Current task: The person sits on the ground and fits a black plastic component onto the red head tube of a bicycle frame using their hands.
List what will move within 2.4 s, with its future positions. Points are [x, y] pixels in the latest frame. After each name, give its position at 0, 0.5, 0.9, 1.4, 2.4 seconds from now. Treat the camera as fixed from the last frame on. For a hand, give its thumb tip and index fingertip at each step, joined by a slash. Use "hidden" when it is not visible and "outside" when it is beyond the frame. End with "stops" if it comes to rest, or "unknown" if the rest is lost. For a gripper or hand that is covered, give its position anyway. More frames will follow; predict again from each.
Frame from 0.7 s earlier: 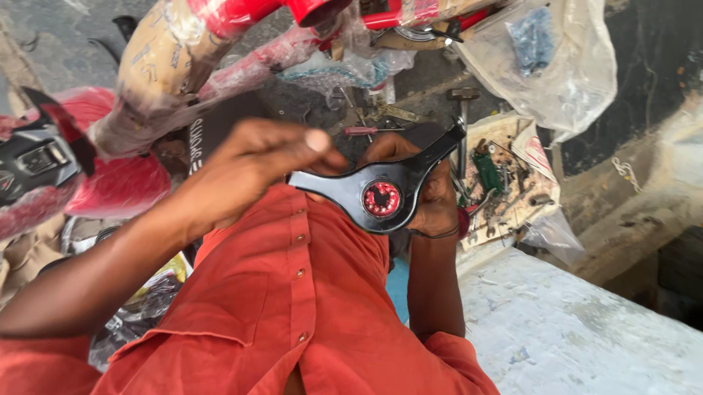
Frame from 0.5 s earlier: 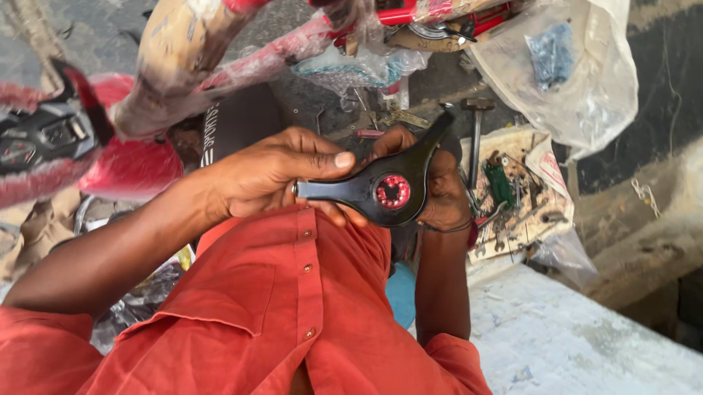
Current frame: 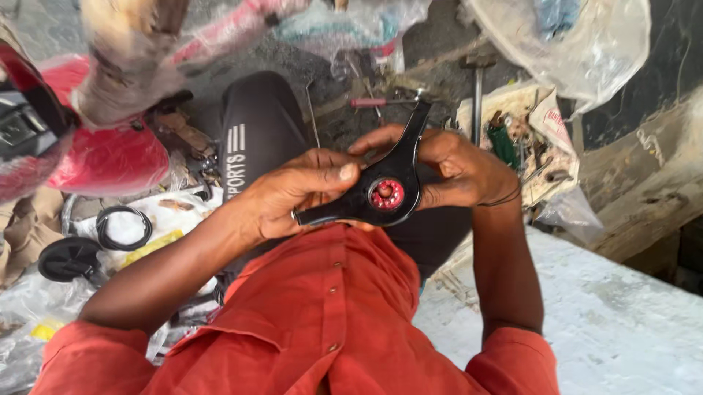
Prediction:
black two-armed component with red ball-bearing center: [387, 194] [371, 139] [385, 141] [384, 154] [387, 149]
left hand: [348, 164]/[372, 179] [336, 143]/[360, 135] [354, 150]/[372, 145] [348, 155]/[371, 150] [356, 154]/[371, 149]
right hand: [413, 211]/[376, 181] [378, 204]/[403, 148] [389, 198]/[392, 154] [394, 201]/[402, 158] [375, 206]/[397, 150]

